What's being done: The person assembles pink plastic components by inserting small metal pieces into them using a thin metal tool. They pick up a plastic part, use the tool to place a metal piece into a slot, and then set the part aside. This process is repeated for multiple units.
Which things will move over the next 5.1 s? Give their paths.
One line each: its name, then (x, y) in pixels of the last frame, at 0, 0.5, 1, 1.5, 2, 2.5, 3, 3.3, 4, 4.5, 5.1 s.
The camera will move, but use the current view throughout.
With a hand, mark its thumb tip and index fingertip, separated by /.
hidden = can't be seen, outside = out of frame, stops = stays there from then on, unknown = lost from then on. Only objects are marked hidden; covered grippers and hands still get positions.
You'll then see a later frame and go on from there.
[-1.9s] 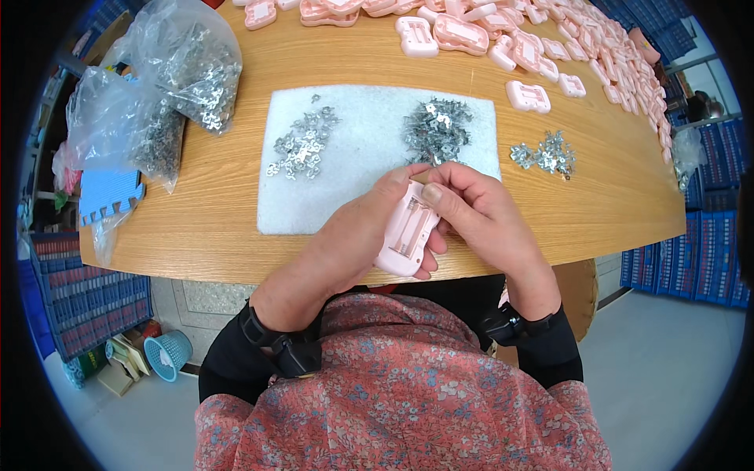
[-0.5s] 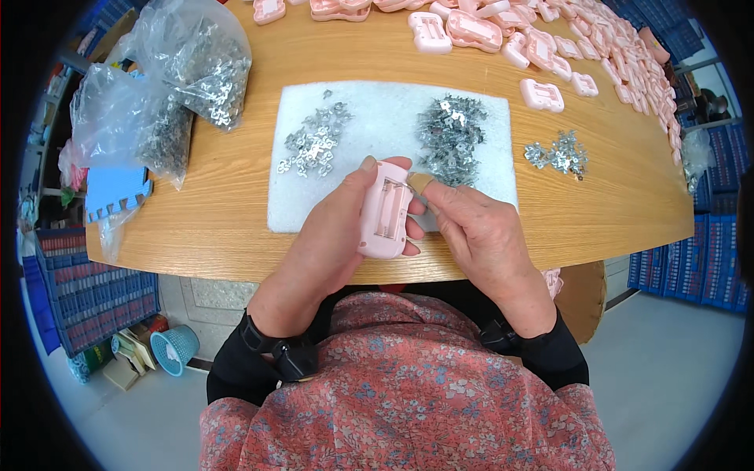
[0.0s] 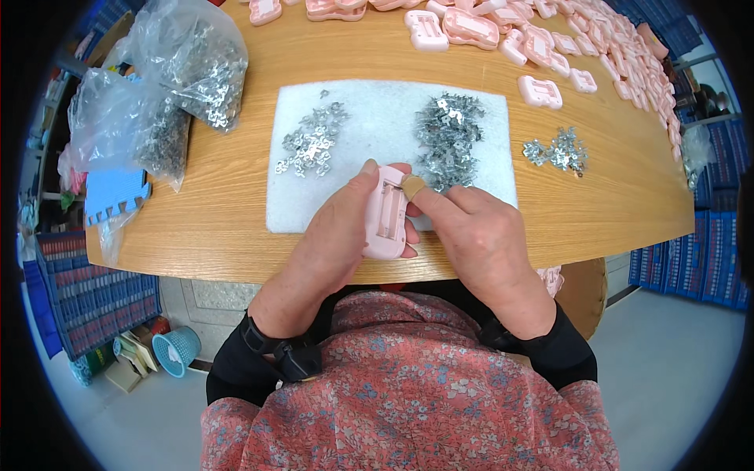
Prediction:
pink plastic battery housing: (386, 212) (406, 217) (418, 211) (389, 200) (407, 222) (523, 263) hidden hidden hidden hidden hidden
pink plastic battery housing: (471, 26) (471, 26) (471, 26) (471, 26) (471, 26) (471, 26) (471, 26) (477, 27) (455, 17) (501, 218) (472, 206)
thin metal screwdriver: (403, 188) (467, 170) (490, 151) (421, 203) (493, 177) (586, 232) (590, 308) (593, 296) (603, 235) (534, 196) (527, 191)
left hand: (365, 163)/(411, 173) (389, 171)/(426, 164) (404, 186)/(425, 168) (405, 162)/(433, 164) (419, 175)/(464, 172) (483, 256)/(491, 225) (434, 80)/(436, 73) (458, 43)/(462, 26) (462, 29)/(440, 23) (466, 234)/(510, 186) (456, 235)/(447, 154)
right hand: (441, 220)/(422, 197) (440, 188)/(435, 177) (463, 179)/(446, 165) (434, 220)/(425, 195) (457, 208)/(452, 185) (546, 259)/(543, 242) (588, 305)/(578, 305) (603, 276)/(589, 273) (593, 235)/(581, 233) (520, 212)/(502, 198) (501, 208)/(493, 187)

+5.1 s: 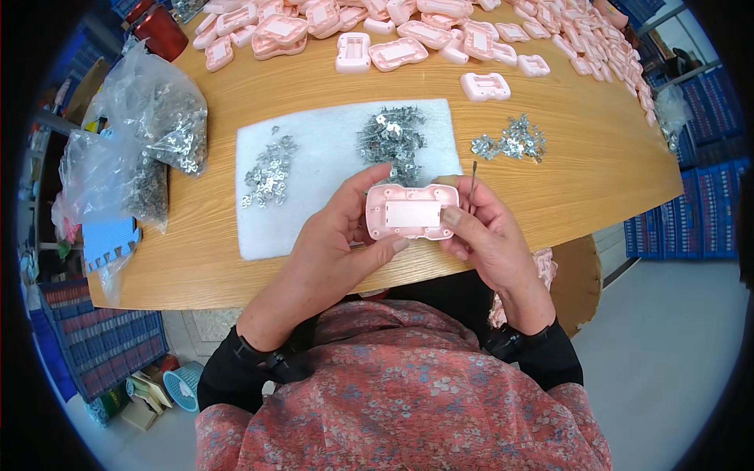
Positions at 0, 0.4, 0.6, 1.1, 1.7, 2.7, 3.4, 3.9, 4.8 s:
pink plastic battery housing: (412, 212) (359, 208) (302, 210) (300, 219) (335, 190) (347, 202) (368, 210) (370, 207) (353, 234)
thin metal screwdriver: (472, 188) (393, 272) (492, 202) (397, 217) (427, 201) (420, 177) (428, 205) (425, 195) (410, 201)
small metal battery contact: hidden hidden (373, 220) (374, 216) (392, 208) hidden hidden hidden (373, 213)
left hand: (403, 242)/(386, 168) (337, 180)/(363, 161) (285, 175)/(313, 154) (298, 189)/(316, 166) (362, 204)/(361, 161) (380, 219)/(372, 163) (391, 227)/(406, 184) (390, 220)/(404, 176) (327, 177)/(390, 185)
right hand: (447, 209)/(440, 190) (389, 267)/(386, 235) (464, 206)/(469, 190) (393, 224)/(395, 214) (403, 211)/(409, 205) (398, 203)/(403, 212) (406, 226)/(420, 224) (408, 220)/(412, 216) (389, 218)/(389, 200)

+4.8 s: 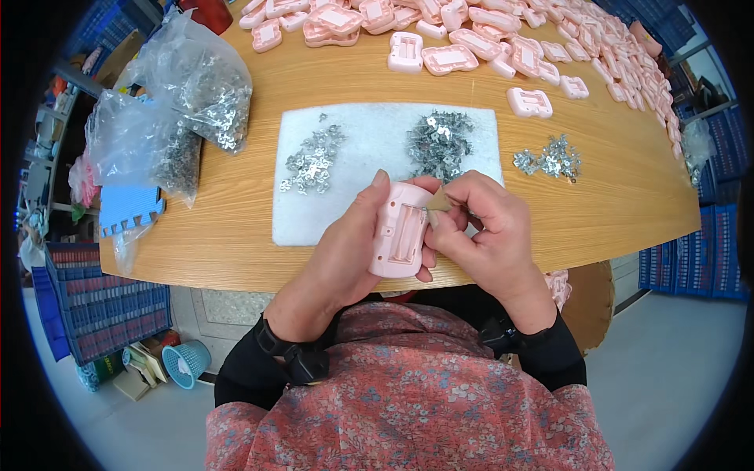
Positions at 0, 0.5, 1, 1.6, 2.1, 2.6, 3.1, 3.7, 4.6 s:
pink plastic battery housing: (401, 231) (408, 236) (406, 235) (422, 243) (410, 211) (371, 221) (376, 226) (390, 224) (259, 238)
thin metal screwdriver: (457, 205) (427, 211) (458, 201) (451, 189) (450, 188) (449, 187) (451, 191) (483, 179) (346, 184)
left hand: (376, 171)/(436, 187) (395, 180)/(438, 208) (387, 178)/(434, 196) (415, 226)/(430, 192) (397, 193)/(421, 171) (372, 190)/(417, 186) (375, 186)/(427, 193) (394, 197)/(417, 178) (251, 224)/(275, 185)
right hand: (434, 219)/(437, 201) (432, 217)/(441, 212) (439, 206)/(440, 190) (435, 211)/(436, 205) (453, 194)/(448, 187) (419, 204)/(421, 179) (416, 210)/(420, 192) (447, 209)/(448, 184) (343, 194)/(340, 181)

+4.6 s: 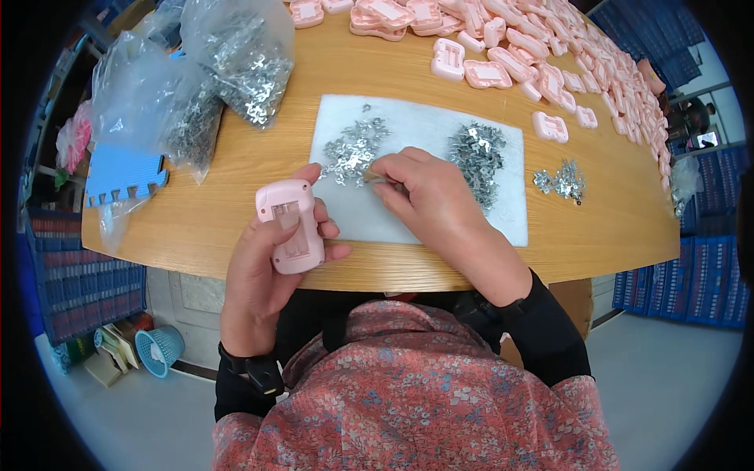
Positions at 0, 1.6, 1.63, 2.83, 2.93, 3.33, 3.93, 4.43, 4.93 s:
pink plastic battery housing: (290, 226) (362, 203) (369, 205) (462, 218) (460, 218) (457, 207) (456, 225) (459, 246) (463, 246)
thin metal screwdriver: (386, 180) (516, 215) (513, 213) (522, 232) (520, 235) (516, 207) (514, 207) (488, 206) (517, 199)
small metal battery contact: hidden hidden hidden (491, 233) (489, 233) (489, 216) (488, 209) hidden hidden
left hand: (290, 209)/(309, 170) (384, 191)/(385, 162) (391, 194)/(391, 164) (489, 223)/(488, 198) (488, 225)/(486, 198) (489, 212)/(483, 182) (455, 186)/(482, 198) (465, 205)/(483, 223) (466, 203)/(476, 203)
right hand: (383, 189)/(380, 176) (507, 214)/(510, 206) (504, 215)/(508, 207) (501, 238)/(507, 226) (499, 238)/(504, 226) (495, 223)/(493, 218) (494, 221)/(495, 213) (494, 221)/(499, 213) (496, 219)/(482, 213)

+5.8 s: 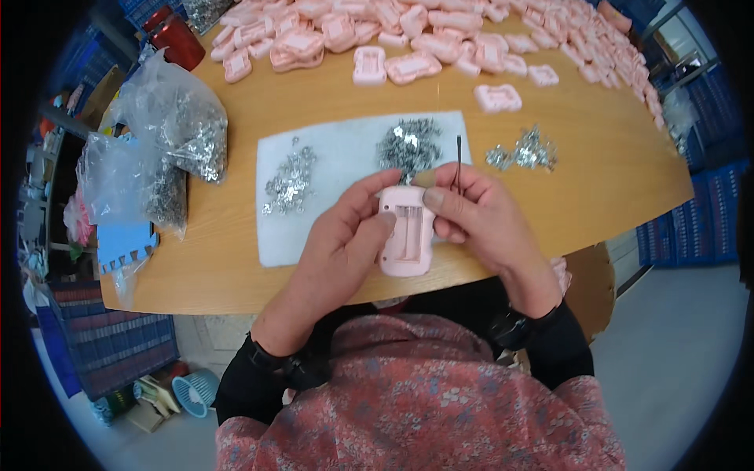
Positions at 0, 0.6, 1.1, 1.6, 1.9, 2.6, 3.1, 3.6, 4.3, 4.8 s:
pink plastic battery housing: (405, 231) (405, 241) (402, 232) (365, 214) (355, 214) (367, 219) (359, 221) (370, 223) (370, 212) (369, 212)
thin metal screwdriver: (458, 164) (448, 179) (453, 171) (420, 186) (386, 212) (388, 214) (385, 213) (380, 210) (423, 190) (412, 208)
left hand: (385, 221)/(397, 182) (402, 222)/(406, 192) (389, 201)/(401, 183) (337, 175)/(364, 157) (320, 176)/(350, 153) (333, 175)/(364, 162) (330, 181)/(362, 161) (343, 186)/(364, 170) (401, 228)/(370, 155) (387, 230)/(361, 148)
right hand: (427, 195)/(427, 194) (421, 208)/(422, 207) (419, 194)/(414, 185) (412, 200)/(413, 187) (397, 225)/(390, 202) (398, 217)/(382, 189) (394, 224)/(398, 204) (392, 222)/(383, 196) (423, 198)/(418, 186) (420, 215)/(412, 197)

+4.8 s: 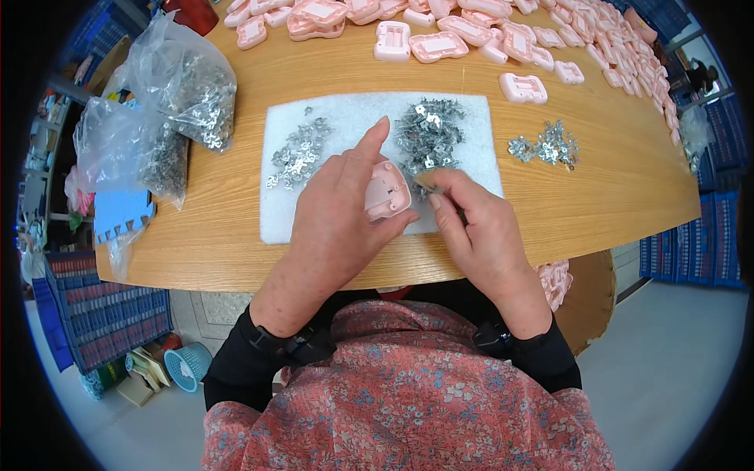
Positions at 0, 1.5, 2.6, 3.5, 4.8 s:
pink plastic battery housing: (384, 192) (285, 210) (263, 224) (328, 200) (358, 231)
thin metal screwdriver: (431, 192) (451, 210) (343, 148) (354, 164) (385, 195)
small metal contact plate: hidden hidden (330, 165) hidden (365, 204)
left hand: (401, 213)/(383, 122) (253, 171)/(297, 150) (230, 193)/(269, 169) (328, 180)/(344, 138) (319, 176)/(383, 182)
right hand: (439, 201)/(433, 180) (439, 207)/(441, 193) (346, 163)/(348, 151) (359, 165)/(364, 166) (380, 209)/(390, 194)

